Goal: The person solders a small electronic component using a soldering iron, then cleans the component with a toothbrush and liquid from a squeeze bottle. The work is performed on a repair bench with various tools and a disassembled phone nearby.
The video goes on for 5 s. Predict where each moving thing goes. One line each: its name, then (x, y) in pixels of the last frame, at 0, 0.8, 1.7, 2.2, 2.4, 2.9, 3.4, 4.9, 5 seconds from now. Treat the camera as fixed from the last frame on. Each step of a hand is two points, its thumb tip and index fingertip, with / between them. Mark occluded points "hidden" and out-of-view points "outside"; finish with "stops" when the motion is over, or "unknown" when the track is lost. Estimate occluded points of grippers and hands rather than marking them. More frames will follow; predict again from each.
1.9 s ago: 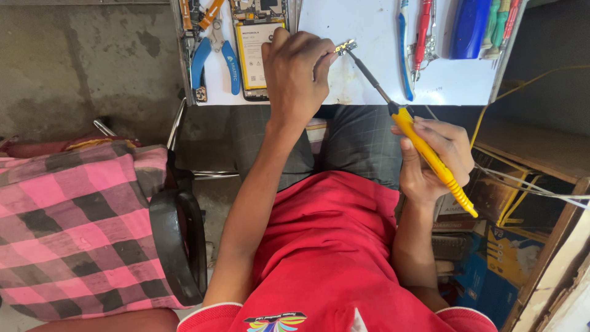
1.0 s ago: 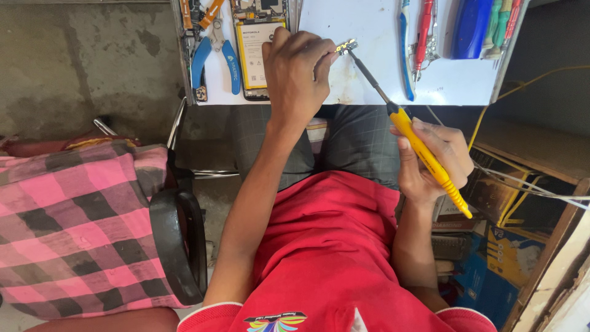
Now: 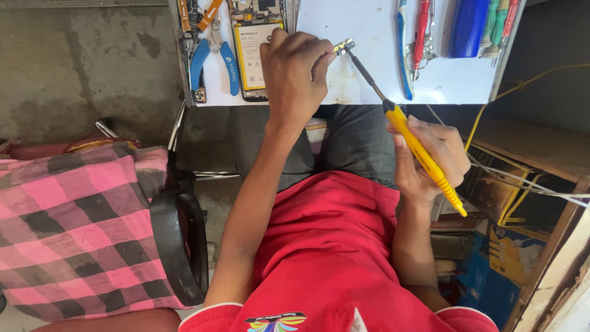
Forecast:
yellow soldering iron: (406, 132) (406, 132) (406, 132) (408, 133) (399, 136) (394, 133) stops
right hand: (399, 127)/(410, 121) (399, 134)/(406, 129) (398, 132)/(409, 129) (400, 133)/(414, 129) (395, 136)/(405, 132) (389, 134)/(399, 129) stops

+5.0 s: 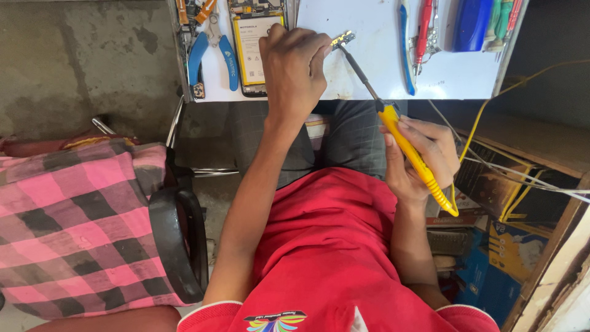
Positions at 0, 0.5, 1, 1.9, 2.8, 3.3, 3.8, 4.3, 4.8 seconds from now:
right hand: (391, 129)/(401, 125) (391, 130)/(401, 124) (392, 128)/(402, 124) (392, 125)/(404, 120) (401, 127)/(413, 122) (398, 125)/(409, 119) stops

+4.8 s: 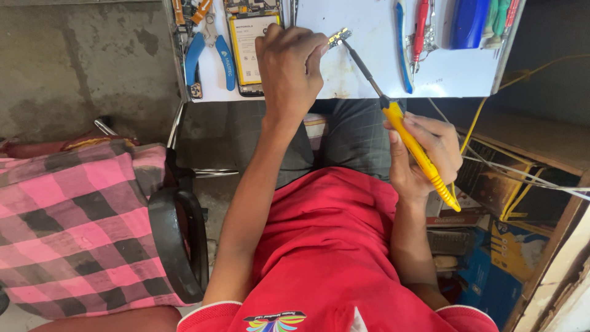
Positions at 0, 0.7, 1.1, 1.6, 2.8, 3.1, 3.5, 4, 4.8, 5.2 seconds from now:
yellow soldering iron: (400, 124) (401, 123) (400, 123) (401, 123) (400, 122) (406, 125) (455, 110) (470, 103) (466, 106) (472, 103)
right hand: (394, 124)/(405, 121) (394, 125)/(406, 119) (394, 125)/(406, 119) (394, 126)/(407, 120) (393, 125)/(406, 120) (400, 128)/(414, 122) (465, 130)/(481, 118) (486, 125)/(487, 106) (482, 125)/(484, 108) (488, 125)/(489, 108)

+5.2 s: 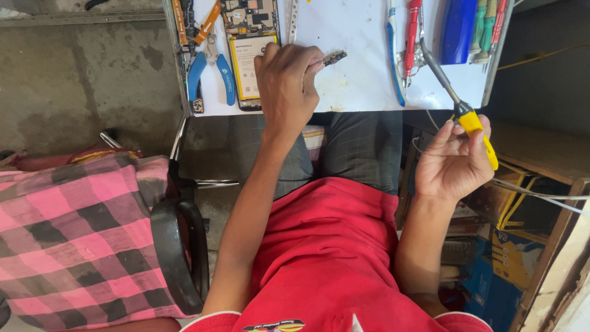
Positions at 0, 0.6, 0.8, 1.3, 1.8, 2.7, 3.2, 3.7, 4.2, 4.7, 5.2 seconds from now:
yellow soldering iron: (466, 113) (475, 113) (474, 112) (477, 113) (471, 112) (446, 114) (445, 113) (456, 108) (483, 81) outside hidden
left hand: (317, 63)/(319, 57) (324, 69)/(324, 68) (325, 69)/(321, 60) (325, 69)/(321, 62) (325, 69)/(321, 61) (325, 71)/(322, 64) (325, 71)/(322, 61) (327, 70)/(322, 61) (324, 73)/(320, 62) stops
right hand: (483, 135)/(483, 118) (490, 135)/(489, 122) (489, 136)/(491, 120) (492, 136)/(489, 122) (488, 135)/(486, 124) (464, 132)/(468, 119) (466, 132)/(468, 118) (491, 127)/(484, 115) (496, 112)/(511, 104) outside unknown

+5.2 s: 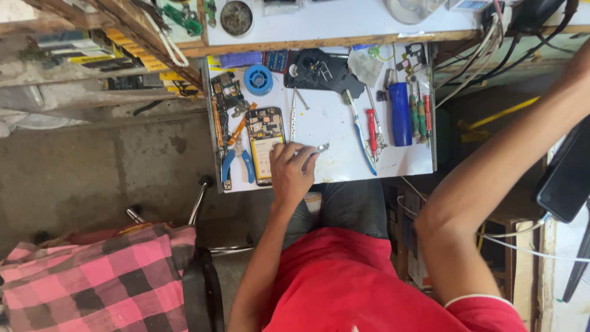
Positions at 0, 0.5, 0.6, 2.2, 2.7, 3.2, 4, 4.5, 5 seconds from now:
left hand: (317, 155)/(315, 149) (318, 154)/(314, 147) (317, 154)/(314, 148) (317, 147)/(315, 137) stops

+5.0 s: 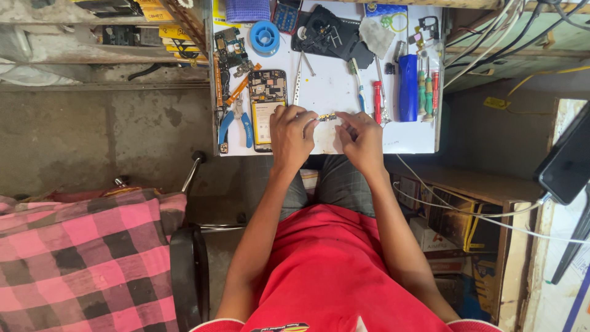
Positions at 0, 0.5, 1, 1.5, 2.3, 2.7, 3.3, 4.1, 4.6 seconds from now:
blue and white toothbrush: (361, 100) (361, 100) (361, 100) (361, 100) (361, 100) (362, 99) (363, 103) (334, 98) (334, 111)
left hand: (319, 119)/(318, 112) (319, 119)/(318, 114) (320, 122)/(320, 112) (320, 122)/(321, 112) (320, 122)/(319, 114) (320, 124)/(319, 116) (321, 123)/(320, 115) (337, 117)/(331, 101) (337, 126)/(333, 111)
right hand: (337, 125)/(335, 109) (335, 121)/(333, 109) (337, 120)/(335, 110) (337, 120)/(337, 106) (390, 97)/(393, 89) (358, 104)/(366, 99) (361, 107)/(359, 105) (403, 44)/(410, 39) unknown

